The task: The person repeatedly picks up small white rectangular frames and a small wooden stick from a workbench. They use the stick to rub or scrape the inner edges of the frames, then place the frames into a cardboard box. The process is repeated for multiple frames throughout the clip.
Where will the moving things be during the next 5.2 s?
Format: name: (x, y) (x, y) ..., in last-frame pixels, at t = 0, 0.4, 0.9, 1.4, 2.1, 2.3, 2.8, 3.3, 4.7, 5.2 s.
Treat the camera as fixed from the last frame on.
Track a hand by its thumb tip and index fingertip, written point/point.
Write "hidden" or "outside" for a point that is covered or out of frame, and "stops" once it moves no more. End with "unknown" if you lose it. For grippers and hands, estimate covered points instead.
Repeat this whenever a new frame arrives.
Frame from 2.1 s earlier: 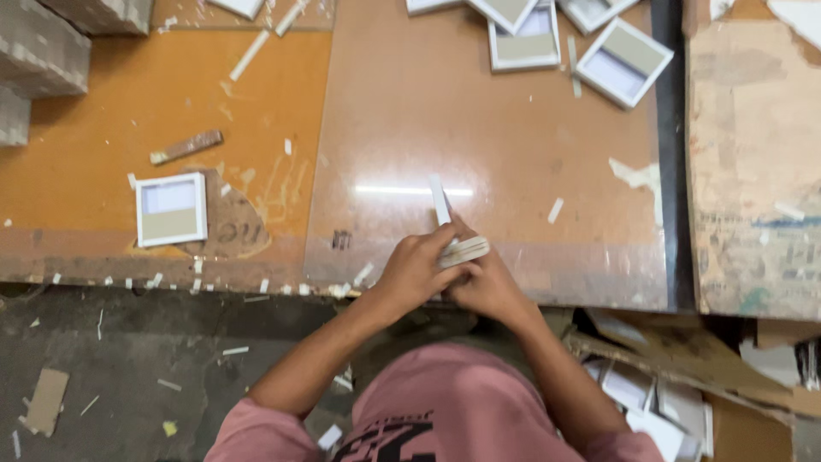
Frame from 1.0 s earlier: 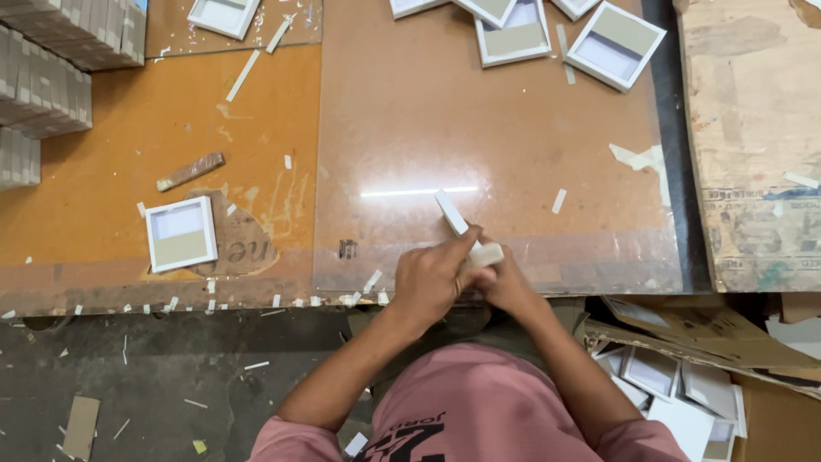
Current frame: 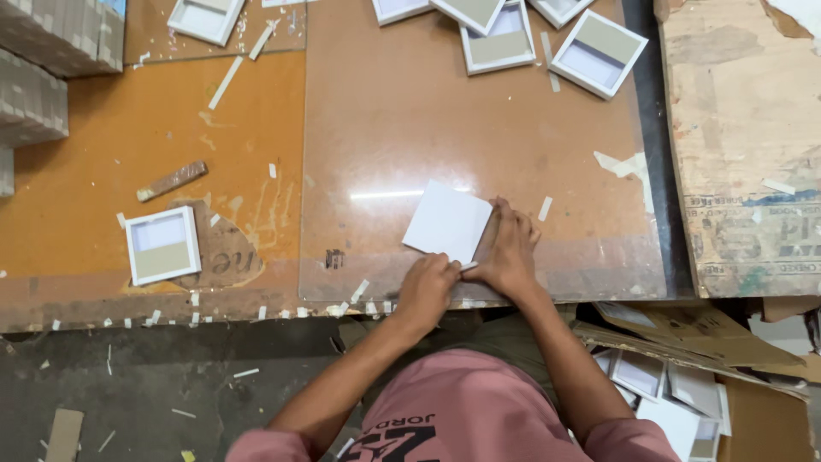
small flat wooden stick: (446, 268) (442, 240) (196, 237) (177, 232) (385, 268) (350, 210) (336, 158) (400, 234) (398, 220) (412, 252)
white square cardboard frame: (163, 245) (163, 245) (163, 245) (176, 240) (382, 281) (408, 218) (397, 209) (427, 195) (419, 233) (415, 244)
left hand: (454, 264)/(459, 255) (477, 272)/(479, 270) (211, 245)/(182, 244) (213, 239)/(133, 224) (384, 309)/(407, 255) (367, 220)/(354, 187) (343, 151)/(344, 150) (409, 229)/(411, 215) (407, 220)/(411, 200) (433, 253)/(410, 205)
right hand: (460, 272)/(503, 197) (466, 263)/(497, 203) (585, 358)/(641, 337) (388, 305)/(374, 279) (416, 292)/(410, 270) (414, 254)/(418, 243) (428, 237)/(415, 233) (428, 238)/(429, 235) (427, 246)/(425, 218) (423, 302)/(415, 250)

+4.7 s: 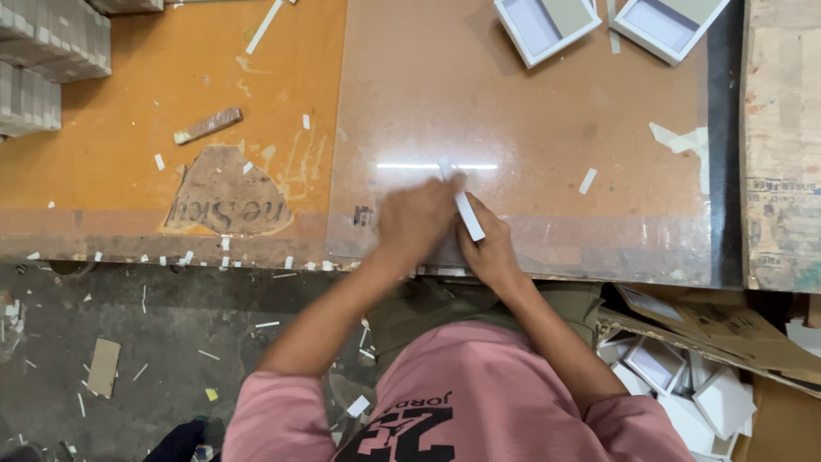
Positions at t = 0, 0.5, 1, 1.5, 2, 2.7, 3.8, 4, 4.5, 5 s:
small flat wooden stick: (439, 190) (454, 224) (407, 151) (446, 165) (461, 184) (463, 230) (419, 243) (423, 238) (443, 197) (453, 144)
white square cardboard frame: (463, 205) (459, 216) (459, 209) (481, 195) (457, 196) (492, 249) (666, 345) (731, 406) hidden hidden
white square cardboard frame: (546, 18) (546, 18) (546, 18) (546, 18) (546, 18) (546, 18) (546, 18) (546, 18) (503, 137) (491, 193)
left hand: (448, 191)/(456, 171) (475, 228)/(458, 174) (419, 163)/(427, 139) (480, 171)/(492, 155) (481, 202)/(492, 196) (479, 241)/(495, 222) (420, 243)/(420, 230) (424, 240)/(423, 227) (445, 209)/(453, 172) (453, 141)/(467, 126)
right hand: (463, 221)/(466, 192) (454, 277)/(452, 223) (457, 235)/(461, 196) (474, 239)/(527, 174) (474, 248)/(513, 174) (512, 284)/(532, 268) (648, 404)/(675, 322) (595, 256)/(618, 215) (515, 183)/(506, 168) (491, 242)/(484, 229)

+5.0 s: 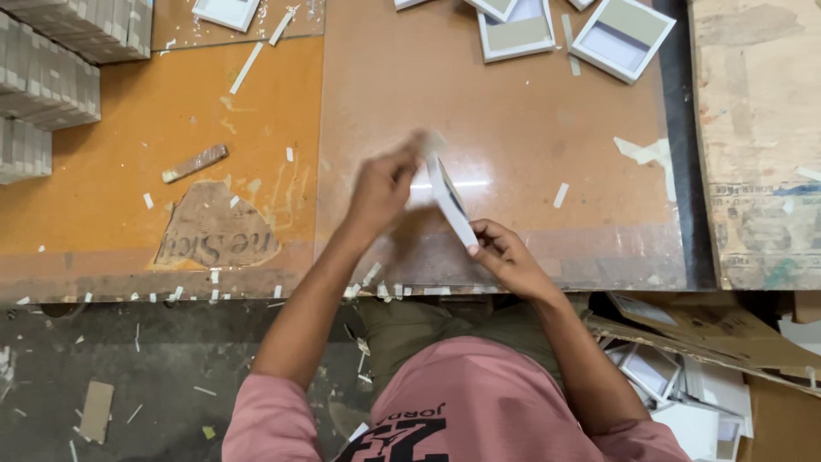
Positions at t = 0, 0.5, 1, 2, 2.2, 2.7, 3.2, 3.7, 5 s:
small flat wooden stick: (418, 154) (470, 227) (423, 183) (414, 143) (435, 194) (476, 259) (399, 205) (438, 265) (407, 207)
white square cardboard frame: (452, 203) (446, 194) (456, 219) (468, 218) (467, 226) (459, 221) (474, 219) (473, 215) (443, 244)
left hand: (418, 152)/(431, 136) (466, 241)/(478, 213) (437, 192)/(437, 164) (428, 147)/(422, 151) (462, 225)/(449, 195) (474, 270)/(480, 245) (416, 210)/(423, 199) (443, 277)/(454, 264) (422, 209)/(434, 198)
right hand: (468, 247)/(461, 234) (466, 234)/(460, 206) (450, 232)/(456, 218) (463, 231)/(468, 200) (454, 274)/(462, 215) (460, 265)/(461, 220) (444, 273)/(462, 213) (455, 270)/(462, 210) (480, 269)/(462, 248)

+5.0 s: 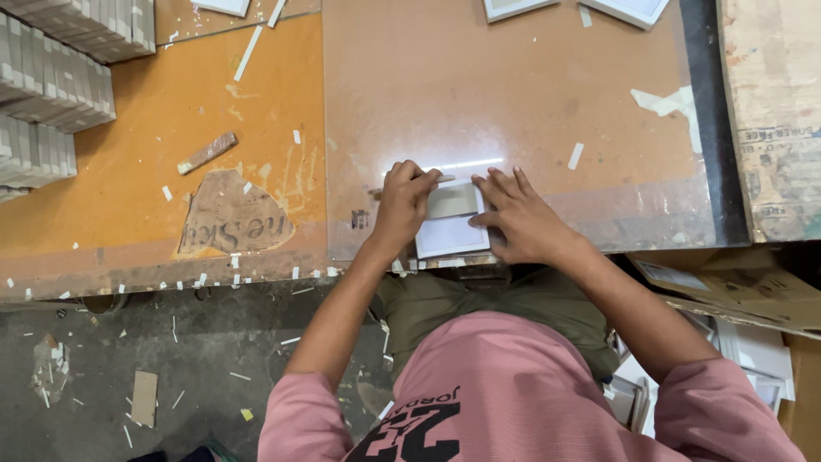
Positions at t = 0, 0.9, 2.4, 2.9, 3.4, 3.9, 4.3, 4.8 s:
small flat wooden stick: (413, 185) (396, 265) (378, 212) (371, 241) (470, 188) (469, 173) (530, 188) (476, 228)
white square cardboard frame: (452, 218) (454, 208) hidden hidden (702, 387) stops
white square cardboard frame: (629, 5) (629, 5) (629, 5) (615, 65) (529, 197) (517, 202) (498, 201) (531, 179)
left hand: (429, 185)/(440, 173) (416, 269)/(428, 250) (400, 201)/(400, 191) (386, 235)/(384, 219) (482, 195)/(499, 176) (471, 183)/(469, 171) (524, 191)/(521, 176) (504, 243)/(511, 234)
right hand: (494, 242)/(474, 222) (473, 247)/(484, 218) (667, 270)/(706, 247) (561, 104)/(589, 103) (497, 240)/(518, 228) (492, 246)/(508, 235) (498, 247)/(496, 232) (512, 234)/(521, 194)

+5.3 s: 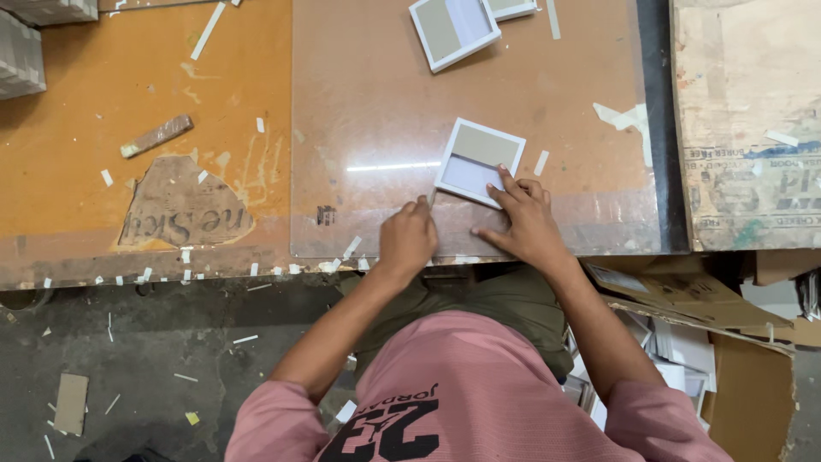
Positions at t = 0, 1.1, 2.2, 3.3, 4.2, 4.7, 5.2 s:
small flat wooden stick: (426, 209) (450, 198) (396, 130) (359, 131) (449, 226) (380, 156) (463, 241)
white square cardboard frame: (480, 163) (437, 191) (444, 208) (428, 203) (425, 199) (442, 211) (430, 200)
left hand: (429, 222)/(427, 199) (444, 208)/(460, 173) (404, 134)/(399, 105) (376, 142)/(369, 130) (453, 236)/(450, 214) (391, 156)/(389, 136) (477, 257)/(467, 216)
right hand: (475, 232)/(488, 187) (465, 212)/(455, 214) (457, 243)/(446, 208) (431, 245)/(435, 234) (438, 233)/(438, 200) (438, 229)/(440, 196) (441, 250)/(439, 196)

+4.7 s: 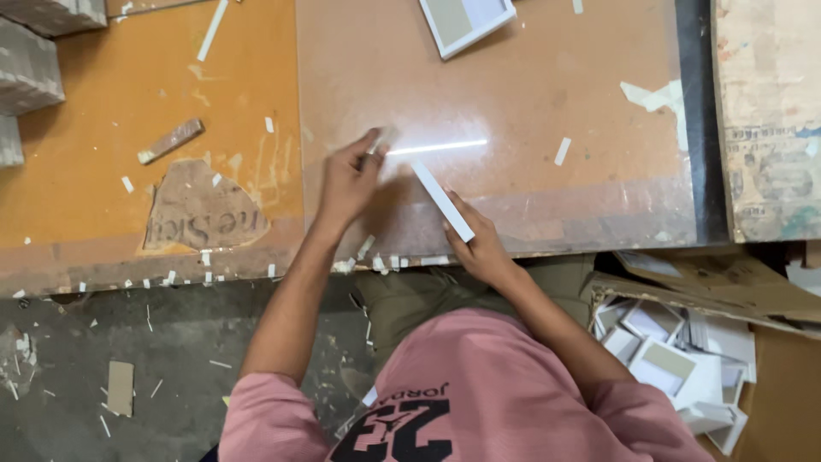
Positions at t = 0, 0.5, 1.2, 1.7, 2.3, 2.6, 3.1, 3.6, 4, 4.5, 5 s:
small flat wooden stick: (377, 144) (464, 234) (358, 117) (446, 121) (422, 190) (461, 166) (381, 216) (382, 225) (408, 180) (408, 168) (460, 218)
white square cardboard frame: (443, 201) (431, 190) (443, 177) (469, 165) (469, 162) (460, 161) (598, 273) hidden hidden hidden hidden
white square cardboard frame: (467, 14) (467, 14) (467, 14) (467, 14) (467, 14) (467, 14) (467, 14) (456, 41) (451, 155) (434, 200) (429, 183)
left hand: (389, 143)/(387, 122) (478, 250)/(468, 208) (384, 103)/(376, 101) (468, 125)/(476, 117) (440, 175)/(449, 163) (488, 185)/(496, 173) (399, 216)/(406, 204) (397, 227)/(395, 209) (403, 214)/(402, 183) (415, 178)/(422, 137) (470, 229)/(461, 195)
right hand: (441, 218)/(442, 184) (443, 240)/(440, 185) (450, 207)/(452, 171) (451, 215)/(522, 154) (459, 216)/(521, 155) (463, 222)/(525, 151) (580, 324)/(667, 273) (499, 93)/(497, 45) (463, 188)/(467, 192) (470, 223)/(455, 217) (459, 243)/(461, 200)

